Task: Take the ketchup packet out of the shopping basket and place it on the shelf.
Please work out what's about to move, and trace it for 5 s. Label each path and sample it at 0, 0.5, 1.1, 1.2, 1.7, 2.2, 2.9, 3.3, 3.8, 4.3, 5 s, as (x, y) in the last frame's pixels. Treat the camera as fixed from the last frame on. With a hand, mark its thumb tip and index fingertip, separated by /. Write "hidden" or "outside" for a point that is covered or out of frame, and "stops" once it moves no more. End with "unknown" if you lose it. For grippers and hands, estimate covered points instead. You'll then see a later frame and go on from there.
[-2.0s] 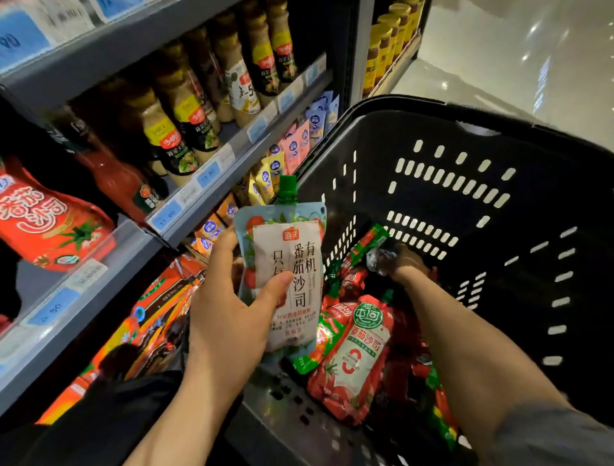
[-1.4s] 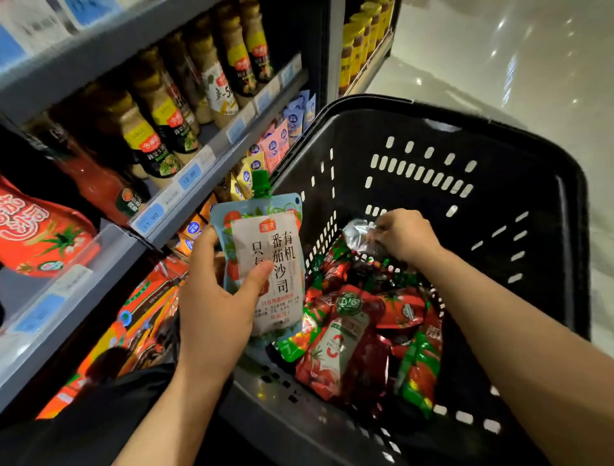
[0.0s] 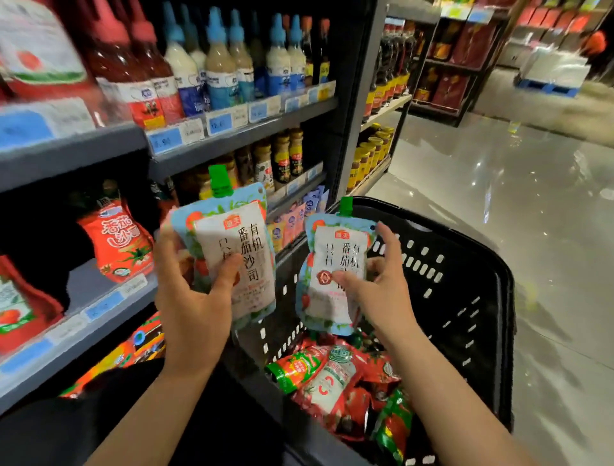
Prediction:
light blue and white ketchup pouch: (334, 272) outside hidden hidden hidden hidden hidden hidden hidden hidden hidden
right hand: (334, 274)/(375, 221) outside unknown

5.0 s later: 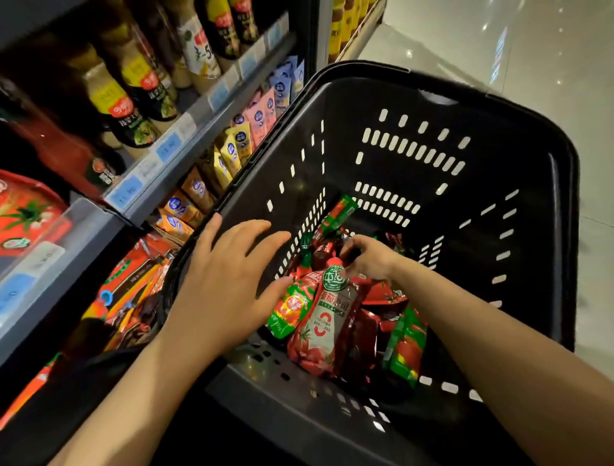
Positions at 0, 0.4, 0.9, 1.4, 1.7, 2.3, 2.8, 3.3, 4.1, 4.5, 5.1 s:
red and white ketchup pouch with round green logo: (326, 319) (314, 278) (269, 249) (248, 232) (247, 231) (255, 229) (270, 224) (230, 203) (216, 196) (211, 195) (204, 202)
red and green ketchup pouch: (293, 306) (293, 306) (293, 306) (293, 306) (293, 306) (297, 298) (372, 249) (281, 239) (270, 223) (264, 222) (252, 236)
red ketchup pouch with tomato picture and dark green top: (382, 293) (382, 293) (382, 293) (382, 293) (382, 293) (382, 293) (382, 293) (382, 293) (382, 293) (339, 316) (333, 376)
left hand: (289, 277)/(283, 238) (291, 266)/(282, 193) (278, 254)/(253, 195) (252, 237)/(215, 191) (249, 235)/(214, 189) (254, 235)/(226, 188) (262, 218)/(237, 176) (294, 231)/(219, 165) (279, 222)/(203, 161) (276, 220)/(197, 158) (273, 219)/(190, 162)
right hand: (339, 278)/(340, 258) (309, 250)/(299, 232) (299, 178)/(301, 158) (308, 275)/(339, 257) (331, 267)/(362, 255) (320, 270)/(331, 237) (373, 175)/(371, 144) (282, 166)/(286, 151) (345, 300)/(354, 269) (352, 304)/(360, 278) (356, 301)/(340, 276)

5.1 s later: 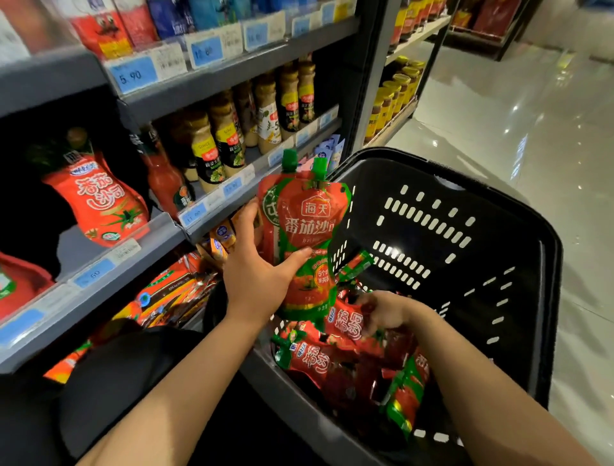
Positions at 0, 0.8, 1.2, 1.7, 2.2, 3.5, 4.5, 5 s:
red and white ketchup pouch with round green logo: (270, 226) hidden hidden hidden outside outside outside outside
red and green ketchup pouch: (310, 245) hidden outside outside outside outside outside outside
red ketchup pouch with tomato picture and dark green top: (352, 325) outside outside outside outside (43, 215) stops
red ketchup pouch with tomato picture and dark green top: (98, 197) (98, 197) (98, 197) (98, 197) (98, 197) (98, 197) (98, 197) (95, 179)
right hand: (362, 340)/(350, 316) (136, 356)/(129, 309) outside outside/(49, 338) (75, 284)/(78, 244) (62, 233)/(78, 203) (103, 244)/(104, 207) (105, 205)/(122, 172)

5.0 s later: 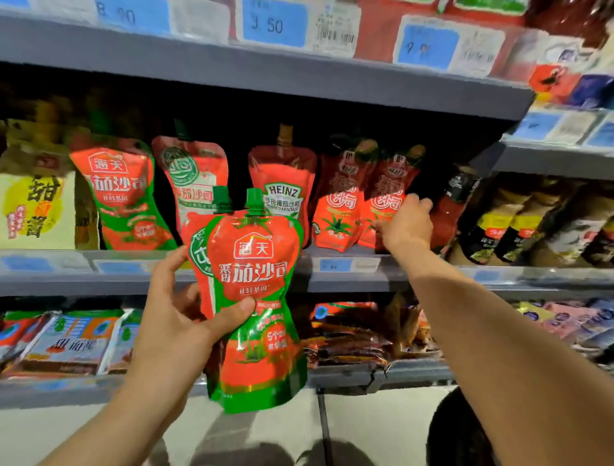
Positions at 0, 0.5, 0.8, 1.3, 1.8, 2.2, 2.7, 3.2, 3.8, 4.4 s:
red and white ketchup pouch with round green logo: (201, 269) (230, 251) (230, 247) (226, 245) (265, 259) (280, 281) (240, 287) (156, 288) outside outside
red and green ketchup pouch: (254, 309) (282, 271) (284, 265) (273, 257) (323, 289) (349, 321) (395, 231) (289, 242) (3, 270) outside
red ketchup pouch with tomato picture and dark green top: (341, 200) (341, 200) (343, 197) (335, 174) stops
red ketchup pouch with tomato picture and dark green top: (388, 197) (382, 181) (374, 177) stops
left hand: (255, 312)/(211, 244) (272, 293)/(236, 230) (276, 291)/(238, 228) (274, 290)/(234, 230) (324, 308)/(272, 225) (308, 302)/(284, 237) (231, 271)/(218, 235) (139, 273)/(118, 244) outside outside
right hand: (375, 220)/(405, 203) (380, 210)/(397, 202) (333, 230)/(353, 215) (333, 214)/(349, 220) (372, 211)/(325, 242) (327, 280)/(339, 245) (384, 219)/(398, 196) (301, 224)/(300, 204) (64, 235)/(76, 219) (15, 230)/(36, 209)

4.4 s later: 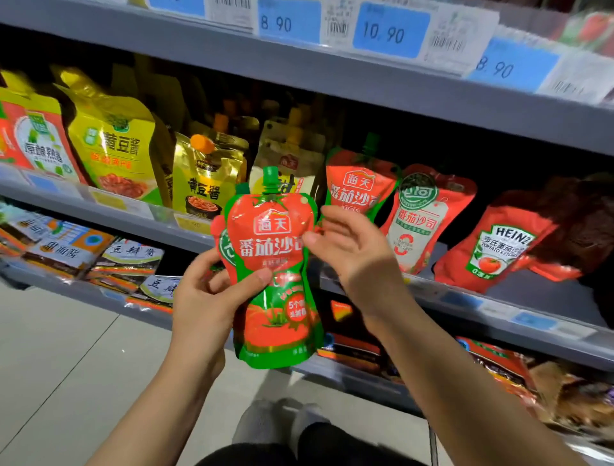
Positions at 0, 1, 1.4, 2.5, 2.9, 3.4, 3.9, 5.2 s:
red and white ketchup pouch with round green logo: (224, 255) (209, 246) (218, 249) (263, 255) (243, 275) (257, 278) (307, 295) (318, 272)
red and green ketchup pouch: (273, 279) (260, 272) (264, 272) (304, 273) (370, 173) (362, 169) stops
red and green ketchup pouch: (358, 187) (374, 182) (377, 161) (393, 158) stops
red and white ketchup pouch with round green logo: (422, 216) (422, 216) (422, 216) (422, 216) (422, 216) (422, 216) (422, 216) (427, 167)
left hand: (269, 278)/(248, 250) (257, 271)/(238, 246) (260, 275)/(243, 247) (277, 264)/(267, 250) (219, 255)/(227, 252) (240, 259)/(246, 252) (286, 265)/(296, 262) (298, 256)/(305, 251)
right hand: (309, 236)/(315, 217) (358, 214)/(382, 214) (375, 189)/(400, 171) (296, 283)/(297, 257) (357, 184)/(369, 177) (350, 189)/(361, 189) (422, 243)/(460, 222) (414, 195)/(427, 189)

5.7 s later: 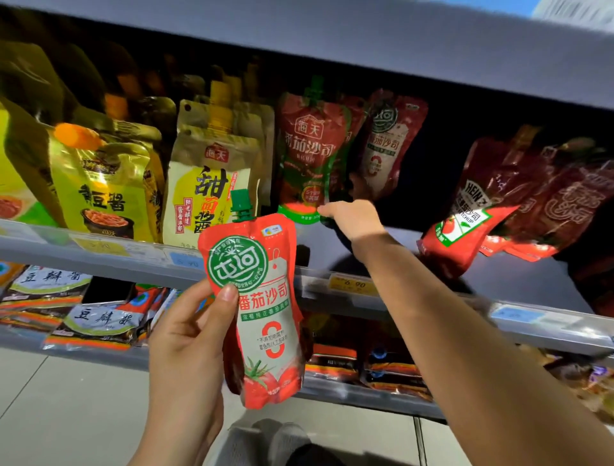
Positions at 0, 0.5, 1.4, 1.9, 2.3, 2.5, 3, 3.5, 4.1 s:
red and white ketchup pouch with round green logo: (257, 309) (253, 309) (258, 301) (403, 212) (393, 144) (379, 152) (385, 157) (385, 157) hidden
left hand: (230, 288)/(245, 279) (232, 272)/(238, 278) (229, 278)/(238, 268) (352, 214)/(345, 173) (313, 303)/(320, 254) (323, 301)/(321, 252) (368, 324)/(368, 266) unknown
right hand: (322, 210)/(336, 200) (299, 202)/(331, 176) (367, 197)/(366, 193) (400, 226)/(427, 202) (398, 162)/(411, 145) (390, 170)/(400, 152) (466, 306)/(470, 253) unknown

